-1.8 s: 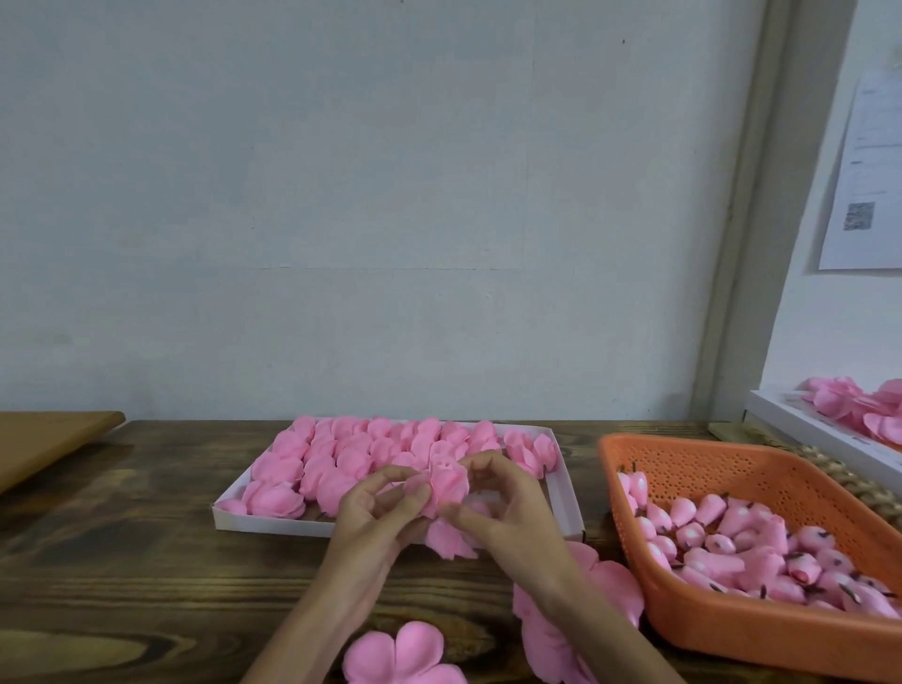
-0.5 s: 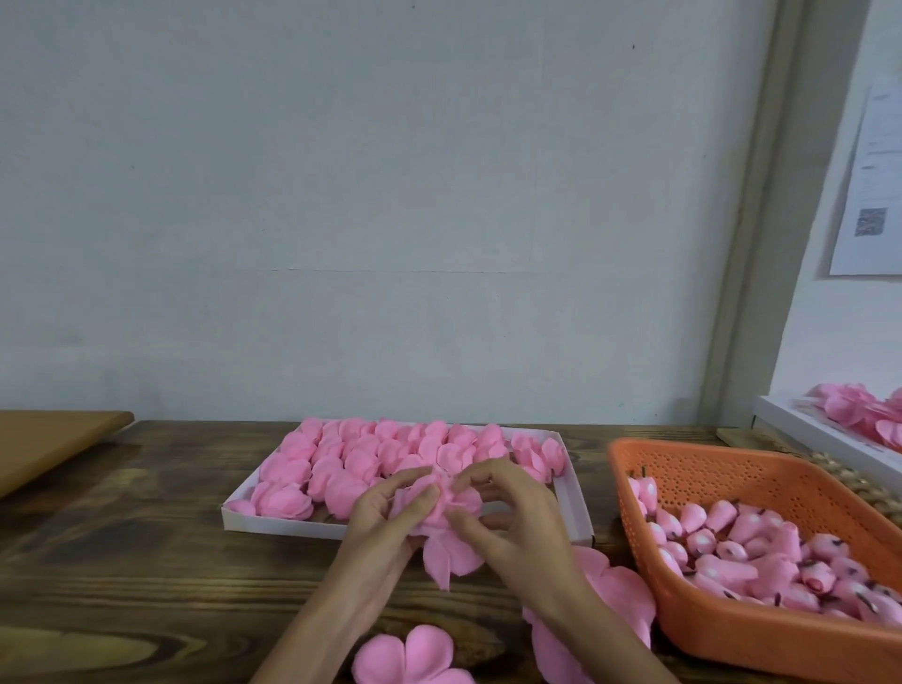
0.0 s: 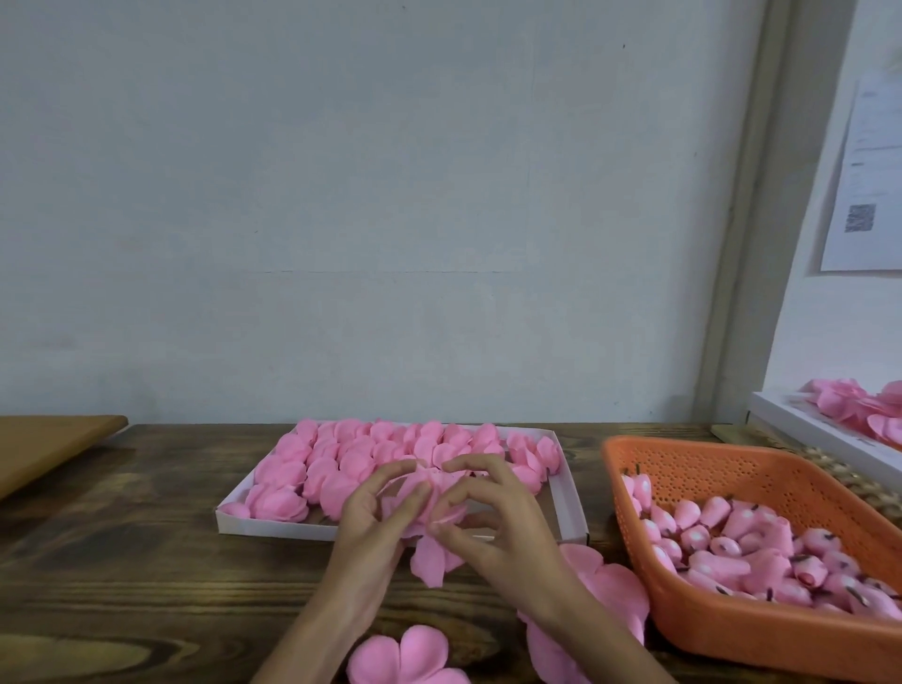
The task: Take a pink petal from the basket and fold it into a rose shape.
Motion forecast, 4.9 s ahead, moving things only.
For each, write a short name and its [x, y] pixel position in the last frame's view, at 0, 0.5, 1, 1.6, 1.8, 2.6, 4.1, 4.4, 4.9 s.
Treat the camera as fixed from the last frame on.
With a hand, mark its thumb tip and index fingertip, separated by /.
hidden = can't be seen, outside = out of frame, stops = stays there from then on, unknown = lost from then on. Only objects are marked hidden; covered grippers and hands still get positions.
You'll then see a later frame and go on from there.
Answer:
pink foam rose bud core: [440, 493] [444, 493] [453, 496] [462, 519] [463, 515] [484, 521] [478, 482] [472, 495] [465, 505]
pink five-lobed petal piece: [428, 498] [446, 507] [448, 507] [451, 541] [444, 542] [451, 551] [432, 530] [431, 525] [438, 529]
pink five-lobed petal piece: [435, 549] [454, 552] [459, 548] [457, 561] [452, 571] [449, 588] stops
left hand: [427, 485]/[422, 462] [444, 503]/[448, 488] [454, 503]/[455, 479] [451, 518]/[449, 492] [440, 523]/[442, 504] [441, 532]/[435, 530] [427, 489]/[426, 487] [418, 488]/[414, 481] [427, 492]/[430, 487]
right hand: [429, 522]/[432, 512] [436, 515]/[447, 465] [442, 513]/[458, 487] [463, 521]/[468, 491] [450, 533]/[447, 506] [466, 523]/[479, 507] [458, 491]/[453, 480] [453, 507]/[445, 489] [445, 523]/[453, 491]

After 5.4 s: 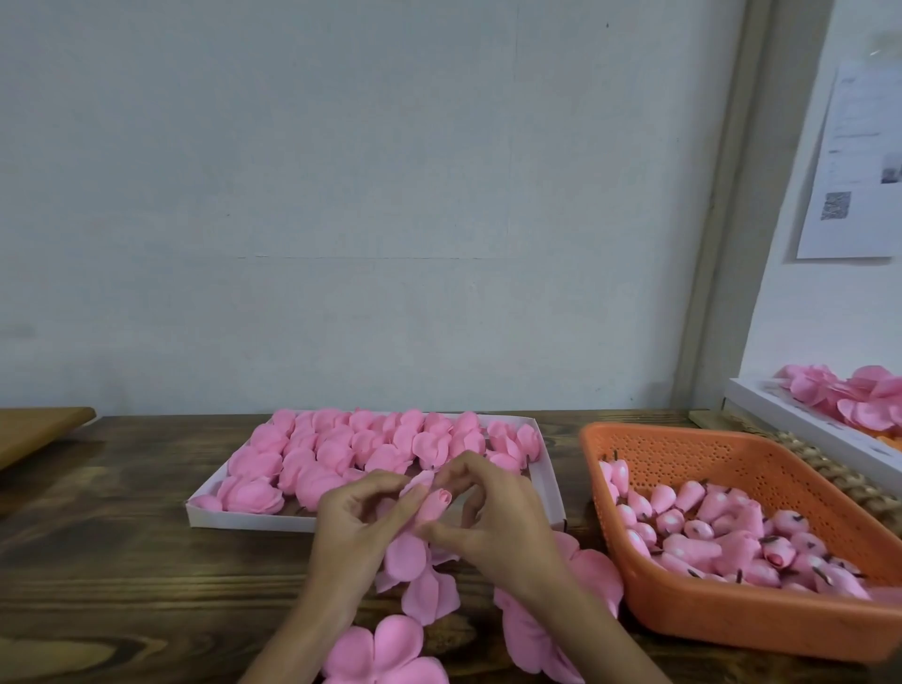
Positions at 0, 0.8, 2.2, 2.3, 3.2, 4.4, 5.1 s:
pink foam rose bud core: [434, 505] [432, 495] [453, 474] [454, 474] [449, 467] [432, 488] [454, 471]
pink five-lobed petal piece: [413, 527] [422, 529] [438, 505] [439, 506] [431, 497] [424, 515] [438, 499]
left hand: [422, 492]/[426, 482] [429, 493]/[438, 478] [409, 497]/[398, 479] [407, 496]/[396, 477] [407, 467]/[423, 477] [418, 486]/[424, 471] [405, 488]/[409, 481]
right hand: [413, 526]/[433, 487] [413, 518]/[431, 486] [446, 483]/[456, 462] [447, 482]/[457, 466] [439, 483]/[447, 457] [422, 506]/[435, 457] [441, 483]/[445, 461]

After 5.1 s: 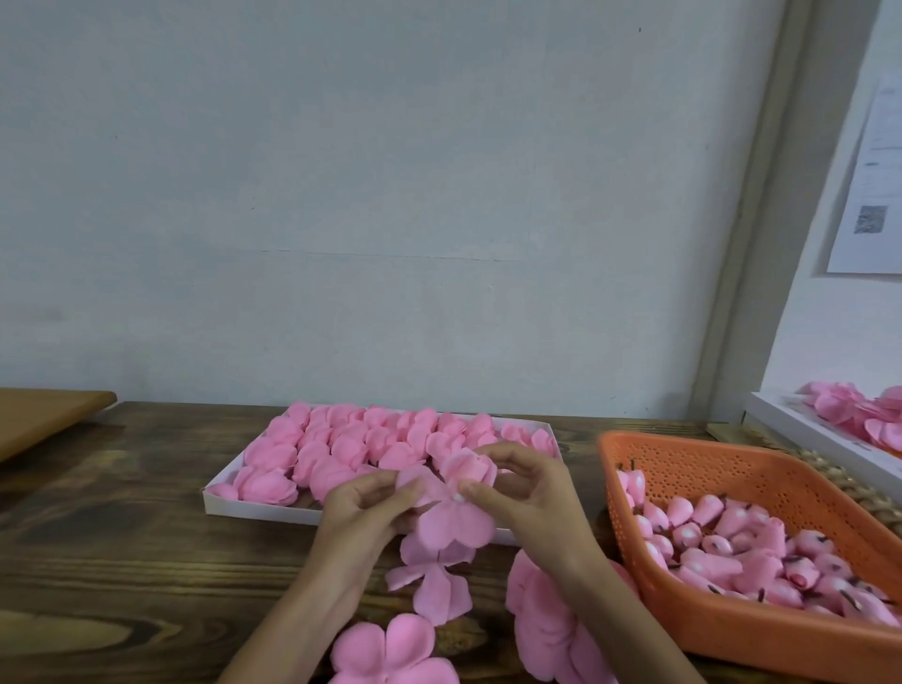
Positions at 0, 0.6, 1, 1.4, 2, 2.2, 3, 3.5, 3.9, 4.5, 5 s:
pink foam rose bud core: [472, 472] [451, 494] [459, 491] [461, 486] [423, 519] [416, 515] [393, 514] [406, 500] [425, 509] [381, 504] [389, 502]
pink five-lobed petal piece: [454, 499] [438, 516] [447, 518] [452, 515] [422, 542] [416, 543] [395, 534] [405, 517] [423, 512] [397, 524] [396, 515]
left hand: [422, 487]/[425, 480] [423, 479]/[428, 475] [436, 481]/[442, 478] [415, 472]/[436, 464] [403, 461]/[447, 498] [404, 461]/[442, 495] [380, 452]/[418, 494] [370, 448]/[441, 487] [438, 469]/[453, 505] [367, 447]/[403, 479] [370, 446]/[416, 479]
right hand: [458, 483]/[463, 462] [439, 503]/[441, 480] [444, 497]/[451, 477] [448, 493]/[449, 468] [410, 539]/[415, 506] [411, 536]/[430, 531] [403, 568]/[396, 565] [390, 533]/[398, 524] [421, 517]/[443, 510] [387, 558]/[433, 513] [403, 529]/[412, 517]

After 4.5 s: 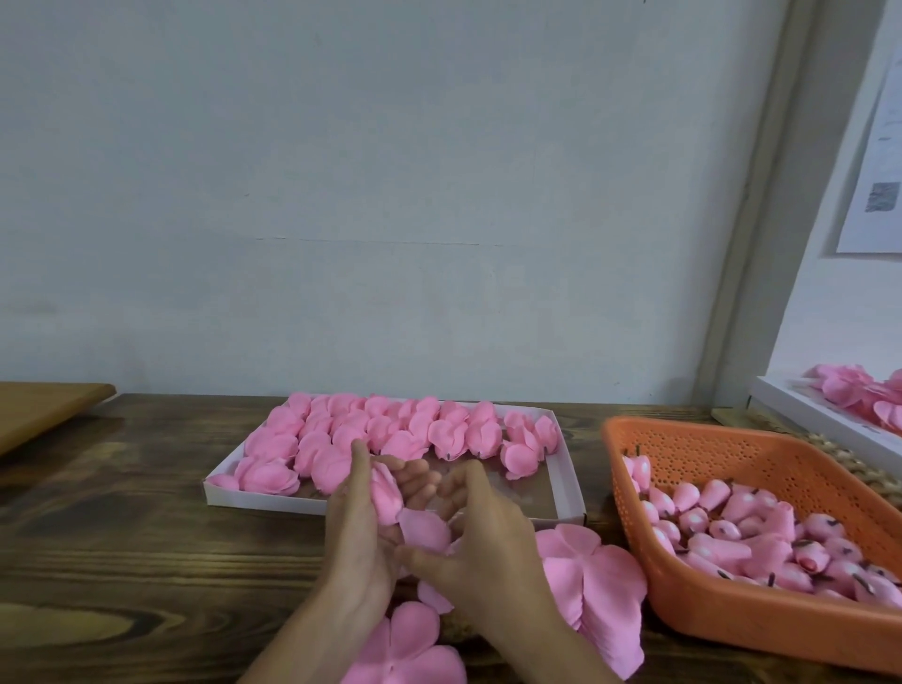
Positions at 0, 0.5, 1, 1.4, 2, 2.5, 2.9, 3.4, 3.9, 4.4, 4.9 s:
pink foam rose bud core: [383, 492] [392, 490] [401, 489] [404, 490] [408, 482] [417, 496] [435, 497] [436, 504] [419, 483] [414, 476] [399, 494]
pink five-lobed petal piece: [400, 512] [399, 503] [402, 493] [406, 494] [410, 486] [418, 499] [435, 501] [436, 510] [420, 487] [414, 477] [401, 499]
left hand: [368, 435]/[406, 467] [372, 434]/[419, 466] [381, 436]/[424, 467] [389, 435]/[425, 473] [467, 489]/[449, 474] [473, 503]/[450, 474] [460, 504]/[462, 462] [451, 492]/[457, 457] [432, 483]/[444, 445] [447, 484]/[465, 460] [441, 466]/[465, 483]
right hand: [391, 546]/[437, 501] [406, 517]/[415, 505] [397, 525]/[410, 498] [408, 500]/[416, 497] [488, 449]/[433, 476] [448, 473]/[417, 474] [465, 459]/[429, 475] [472, 452]/[438, 465] [405, 512]/[424, 474] [411, 501]/[402, 477] [406, 483]/[389, 495]

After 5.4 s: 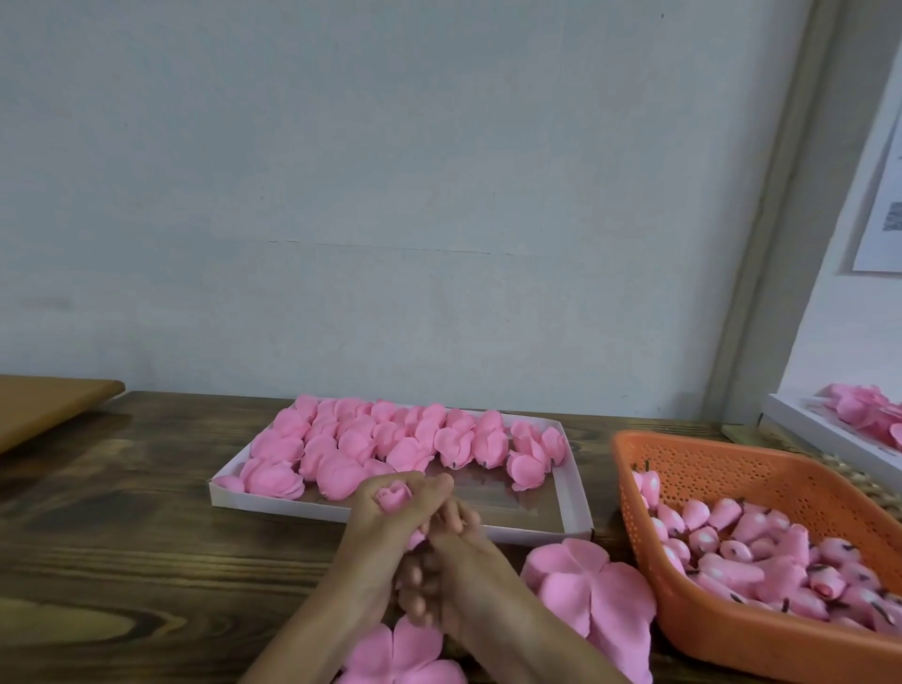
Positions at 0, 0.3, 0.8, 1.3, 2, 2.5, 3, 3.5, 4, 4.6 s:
pink foam rose bud core: [396, 501] [375, 489] [383, 498] [401, 505] [391, 506] [350, 492] [361, 494] [363, 493] [373, 495] [359, 490]
pink five-lobed petal piece: [400, 508] [375, 492] [383, 499] [409, 517] [395, 513] [356, 498] [365, 500] [367, 499] [375, 498] [359, 491]
pink five-lobed petal piece: [457, 589] [457, 589] [457, 589] [457, 589] [457, 589] [457, 589] [452, 573] [456, 554] [484, 503] [455, 498]
left hand: [451, 477]/[437, 527] [423, 462]/[410, 508] [436, 482]/[420, 515] [442, 464]/[440, 508] [432, 457]/[429, 527] [391, 451]/[372, 510] [404, 458]/[386, 513] [405, 460]/[400, 507] [431, 481]/[431, 500] [425, 491]/[384, 512]
right hand: [407, 501]/[394, 538] [463, 500]/[445, 493] [424, 511]/[426, 485] [404, 537]/[412, 526] [419, 517]/[400, 532] [408, 617]/[420, 612] [459, 563]/[458, 544] [447, 536]/[458, 535] [440, 513]/[468, 498] [457, 510]/[482, 451]

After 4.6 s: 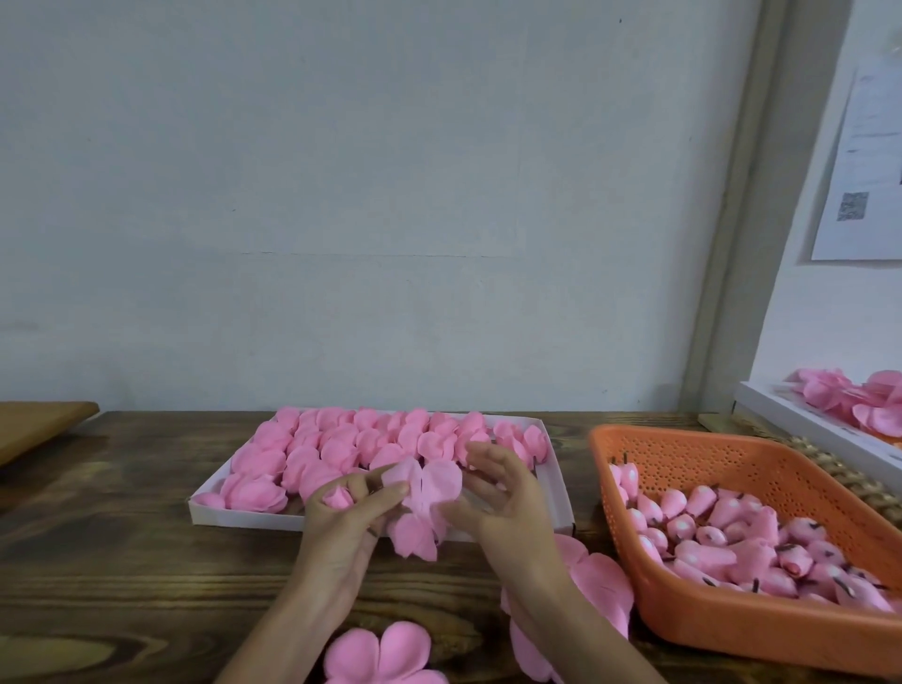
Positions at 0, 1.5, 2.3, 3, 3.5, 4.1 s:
pink foam rose bud core: [340, 499] [370, 507] [387, 512] [379, 504] [389, 511] [403, 522]
pink five-lobed petal piece: [340, 501] [371, 509] [388, 513] [379, 506] [394, 514] [411, 526]
pink five-lobed petal piece: [421, 502] [411, 549] [420, 543] [418, 531] [429, 529] [449, 528]
left hand: [406, 497]/[365, 520] [353, 443]/[382, 512] [379, 442]/[408, 515] [411, 461]/[434, 439] [409, 461]/[438, 441] [429, 475]/[456, 443]
right hand: [439, 513]/[461, 454] [413, 530]/[395, 562] [414, 524]/[399, 539] [420, 483]/[410, 530] [424, 489]/[418, 506] [448, 491]/[447, 507]

